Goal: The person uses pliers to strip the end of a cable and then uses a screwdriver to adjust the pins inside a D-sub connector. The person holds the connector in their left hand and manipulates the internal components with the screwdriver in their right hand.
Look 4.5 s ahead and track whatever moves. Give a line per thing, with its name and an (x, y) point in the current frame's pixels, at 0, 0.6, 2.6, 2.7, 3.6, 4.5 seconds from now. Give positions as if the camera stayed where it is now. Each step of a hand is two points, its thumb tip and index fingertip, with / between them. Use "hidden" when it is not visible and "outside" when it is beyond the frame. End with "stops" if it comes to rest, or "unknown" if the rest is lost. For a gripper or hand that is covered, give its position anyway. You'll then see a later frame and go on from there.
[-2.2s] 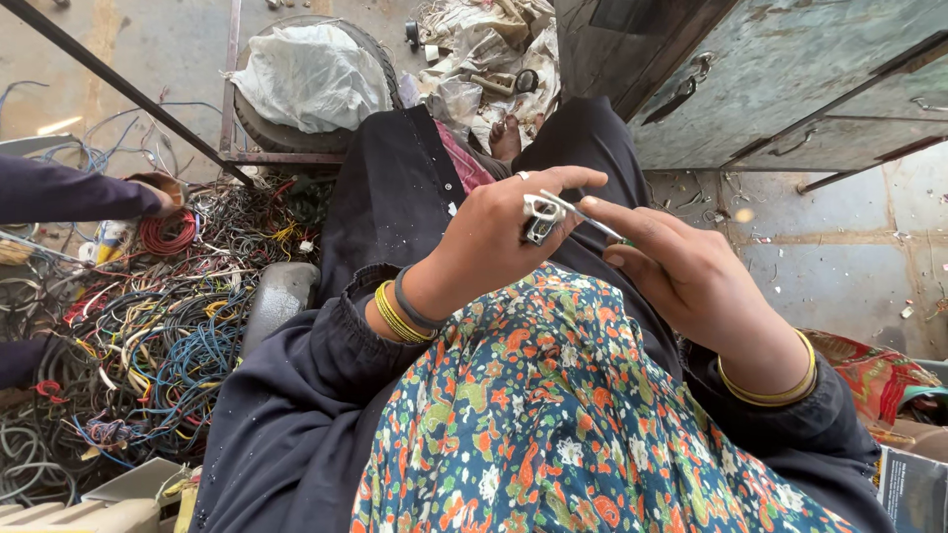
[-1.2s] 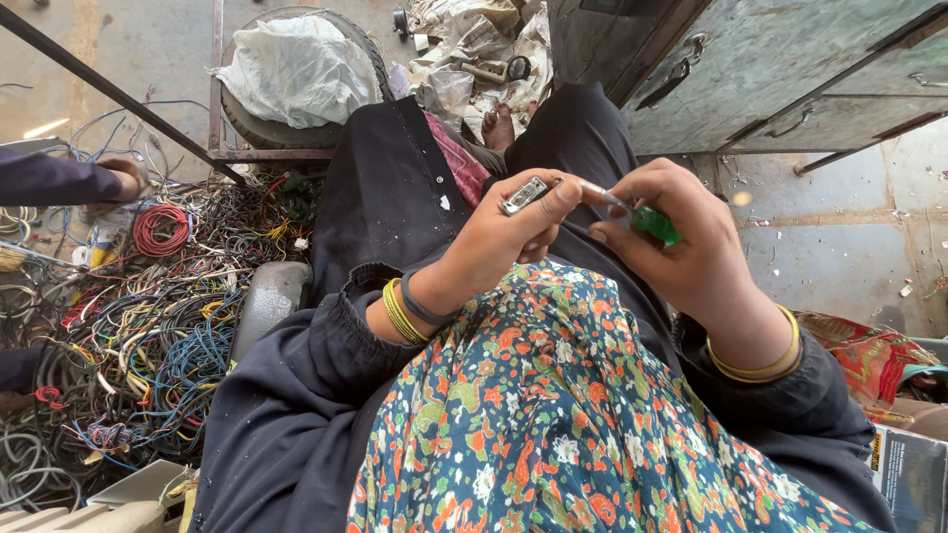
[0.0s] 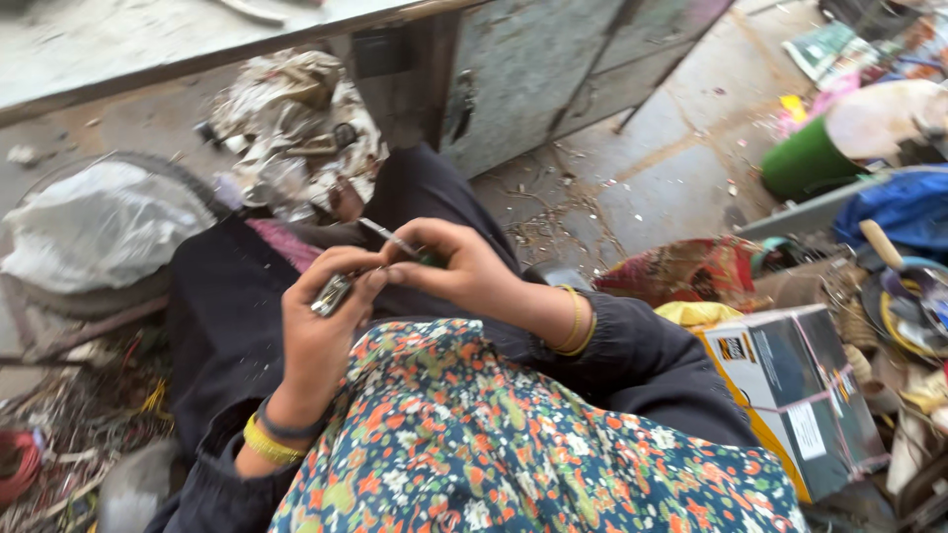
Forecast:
metal D-sub connector: (332, 293) (341, 260) hidden hidden (287, 204) (112, 356)
green-handled screwdriver: (410, 250) (438, 232) hidden hidden hidden (271, 314)
small silver metal clip: (380, 256) (407, 250) hidden hidden hidden hidden
left hand: (379, 277)/(380, 264) (383, 250)/(388, 240) (329, 218)/(335, 217) (330, 222)/(335, 221) (312, 191)/(320, 194) (170, 327)/(177, 304)
right hand: (394, 273)/(389, 255) (423, 249)/(421, 245) unknown

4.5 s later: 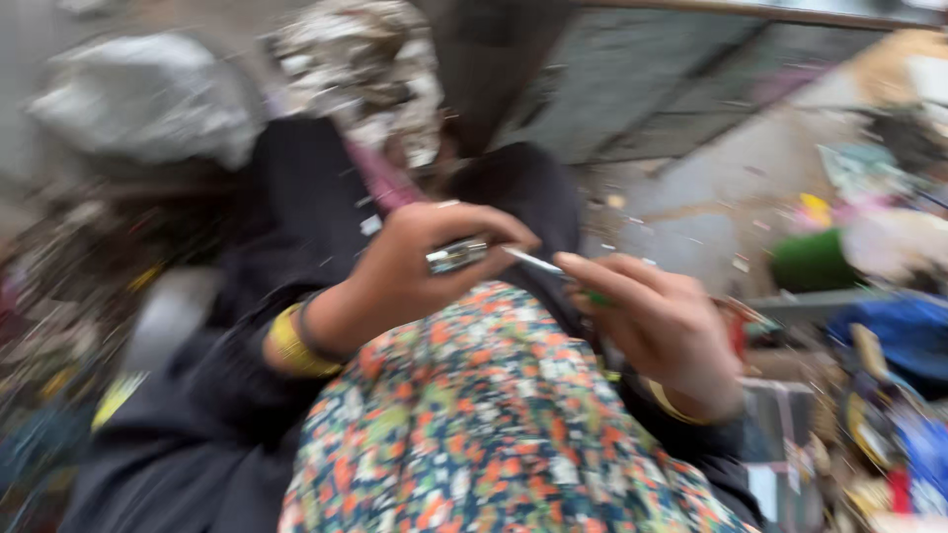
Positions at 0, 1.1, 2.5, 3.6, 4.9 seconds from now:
metal D-sub connector: (456, 255) (553, 361) (589, 341) (569, 325) (579, 350)
green-handled screwdriver: (575, 280) (660, 397) (632, 348) (662, 377) (648, 390)
left hand: (508, 255)/(523, 240) (613, 381)/(630, 365) (603, 348)/(647, 304) (620, 315)/(642, 305) (623, 347)/(649, 332)
right hand: (590, 303)/(567, 256) (677, 424)/(646, 383) (618, 358)/(629, 348) (661, 397)/(656, 358) (660, 414)/(640, 371)

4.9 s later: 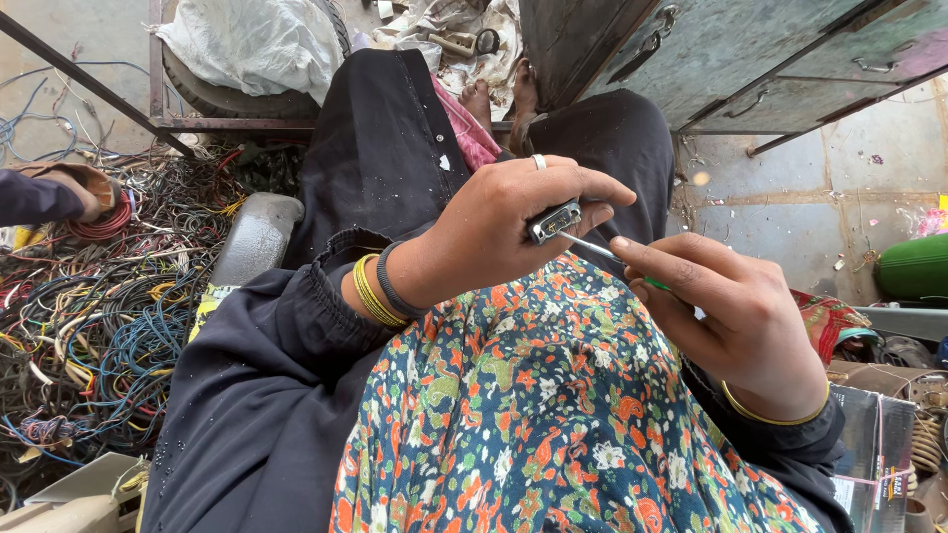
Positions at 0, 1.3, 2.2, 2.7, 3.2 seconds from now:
metal D-sub connector: (554, 222) (553, 227) (559, 232) (573, 171) (581, 187)
green-handled screwdriver: (630, 266) (629, 268) (634, 267) (643, 240) (652, 243)
left hand: (599, 216)/(624, 193) (599, 223)/(630, 200) (591, 235)/(618, 214) (593, 198)/(597, 147) (599, 218)/(599, 169)
right hand: (643, 293)/(619, 245) (624, 291)/(605, 245) (644, 295)/(620, 247) (644, 261)/(627, 208) (657, 268)/(635, 216)

